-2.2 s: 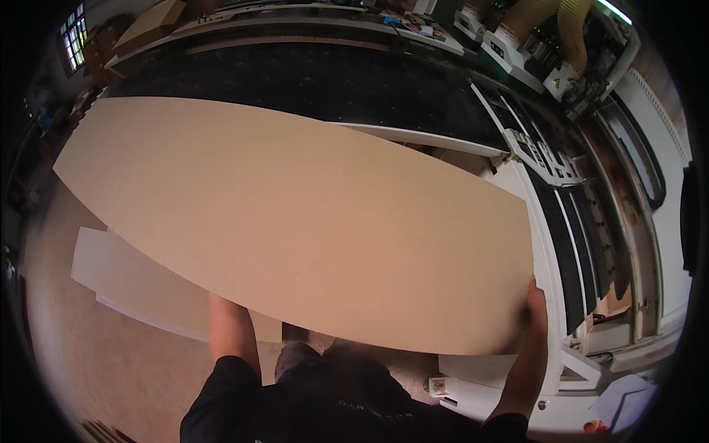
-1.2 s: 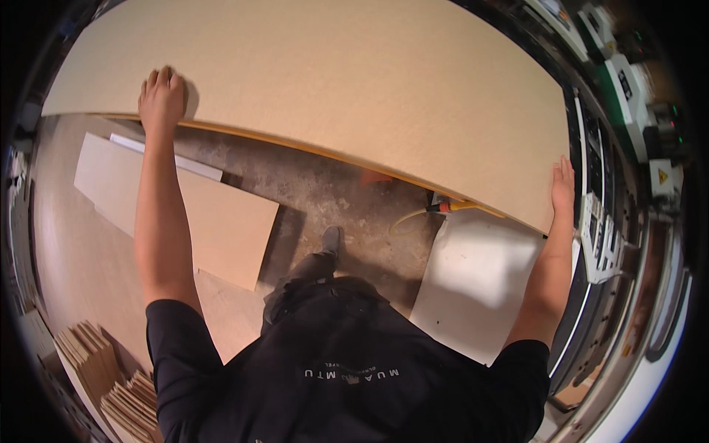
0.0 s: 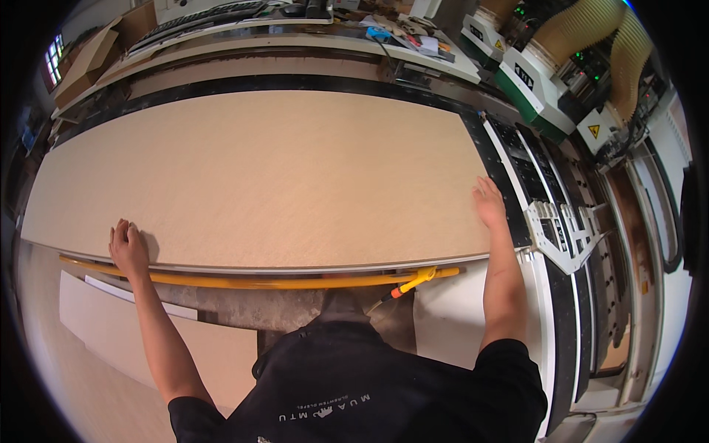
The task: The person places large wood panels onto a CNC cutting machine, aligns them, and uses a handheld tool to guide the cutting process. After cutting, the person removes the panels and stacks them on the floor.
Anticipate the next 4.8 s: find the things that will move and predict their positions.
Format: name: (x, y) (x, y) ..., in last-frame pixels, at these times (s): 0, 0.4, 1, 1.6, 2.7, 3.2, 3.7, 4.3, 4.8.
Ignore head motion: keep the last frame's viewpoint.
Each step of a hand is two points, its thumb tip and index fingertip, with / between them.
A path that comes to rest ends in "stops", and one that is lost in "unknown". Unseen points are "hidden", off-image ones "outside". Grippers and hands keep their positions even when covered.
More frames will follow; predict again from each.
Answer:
large tan MDF panel: (260, 175) (286, 175) (298, 152) (270, 136) (161, 140) (165, 141) (162, 134) (174, 125) (211, 122)
left hand: (129, 229)/(126, 222) (127, 227)/(124, 222) (154, 208)/(139, 197) (226, 174)/(205, 164) (283, 210)/(278, 166) (263, 200)/(258, 160) (265, 197)/(259, 158) (255, 189)/(251, 156) (246, 250)/(235, 235)
right hand: (474, 190)/(479, 178) (472, 190)/(477, 178) (470, 171)/(469, 160) (498, 160)/(496, 151) (272, 74)/(276, 74) (276, 72)/(280, 71) (437, 145)/(435, 136) (474, 172)/(472, 168) (470, 160)/(471, 155)

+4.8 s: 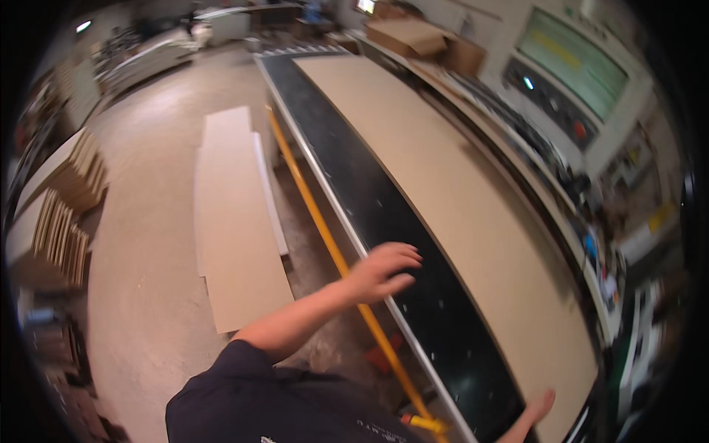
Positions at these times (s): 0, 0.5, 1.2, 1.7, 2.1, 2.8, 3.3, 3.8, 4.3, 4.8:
large tan MDF panel: (449, 183) (479, 246) (462, 215) (466, 213) (448, 191) (460, 191) (469, 232) (498, 288) (496, 278) (494, 274)
lit cigarette: hidden hidden hidden (282, 299) (257, 334) (268, 279) (373, 134) (385, 126) (388, 129) (382, 123)
left hand: (404, 279)/(410, 264) (262, 369)/(289, 383) outside (306, 345)/(295, 294) (272, 345)/(260, 336) (283, 292)/(272, 274) (371, 162)/(370, 143) (389, 143)/(392, 130) (395, 145)/(391, 127) (390, 137)/(387, 123)

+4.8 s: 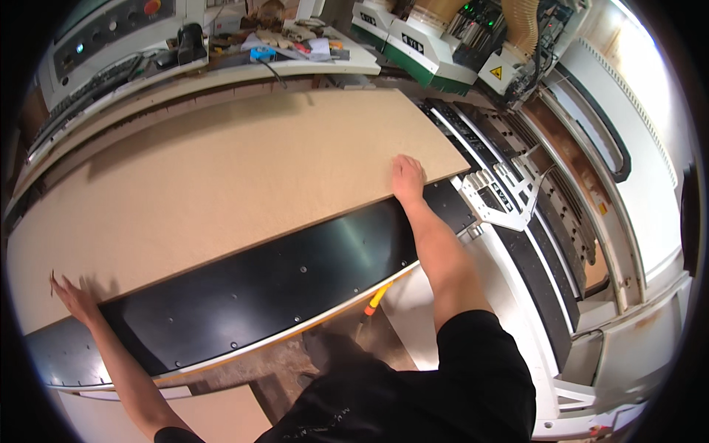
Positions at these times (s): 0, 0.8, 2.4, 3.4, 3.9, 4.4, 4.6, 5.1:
large tan MDF panel: (233, 177) (267, 178) (306, 167) stops
yellow air blow gun with hose: (379, 296) (392, 285) (443, 259) (444, 253) (441, 266) (444, 233) (434, 250) (442, 256)
lit cigarette: (52, 282) (48, 293) (45, 295) (44, 301) outside hidden outside hidden
left hand: (65, 277)/(53, 274) (58, 288)/(52, 279) (56, 293)/(48, 283) (53, 296)/(45, 287) outside unknown
right hand: (395, 165)/(396, 160) (397, 276)/(395, 277) (445, 230)/(443, 239) (443, 229)/(442, 238) (451, 210)/(448, 220) (451, 195)/(449, 206) (449, 196)/(447, 208) (447, 203)/(449, 219)

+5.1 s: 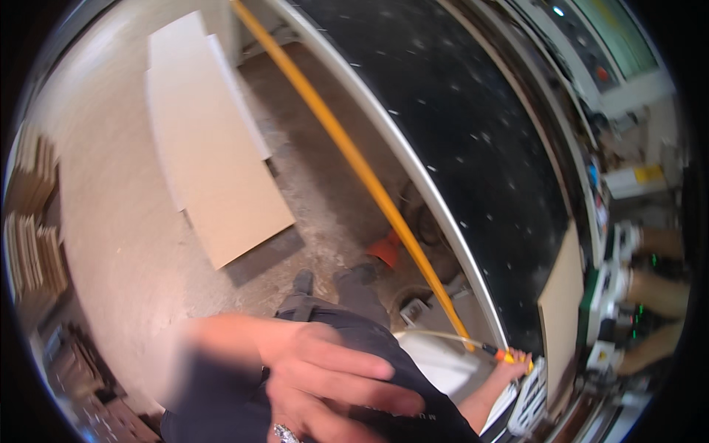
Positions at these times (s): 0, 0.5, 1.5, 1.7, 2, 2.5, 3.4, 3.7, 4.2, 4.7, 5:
yellow air blow gun with hose: (515, 360) (511, 361) (536, 359) (543, 360) (546, 382) (562, 375) (563, 373) (554, 378) stops
lit cigarette: (285, 434) (360, 413) (249, 243) (251, 247) (254, 252) hidden hidden hidden hidden hidden hidden
left hand: (354, 426)/outside outside (259, 244)/(255, 241) (238, 256)/(236, 262) (261, 252)/(258, 253) (315, 267)/(311, 266) (353, 284)/(350, 282) (351, 277)/(348, 277) (340, 277)/(335, 277) (345, 281)/(341, 280) (348, 283)/(343, 283)
right hand: (532, 352)/(522, 359) (527, 354)/(521, 356) (547, 350)/(541, 354) (552, 351)/(547, 356) (553, 370)/(550, 374) (565, 366)/(561, 368) (562, 372)/(556, 377) (551, 381)/(549, 381) (546, 386)/(544, 386) (549, 383)/(546, 384) (548, 380)/(545, 381)

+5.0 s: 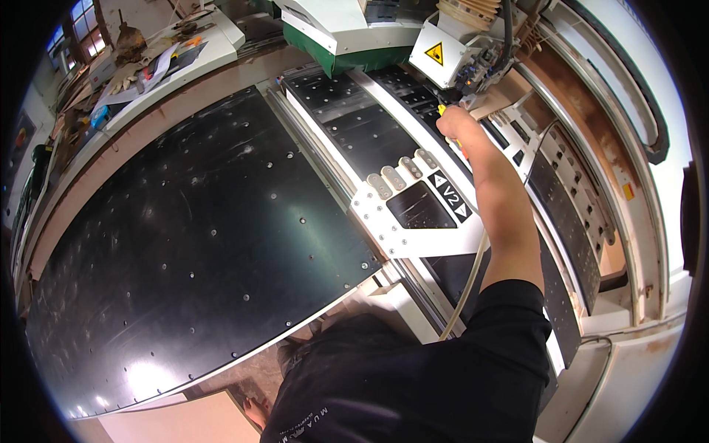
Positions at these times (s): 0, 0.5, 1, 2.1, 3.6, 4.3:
yellow air blow gun with hose: (444, 114) (437, 113) (433, 111) (426, 110) stops
right hand: (446, 125)/(448, 126) (439, 123)/(441, 126) (434, 121)/(436, 124) (427, 120)/(430, 122) stops

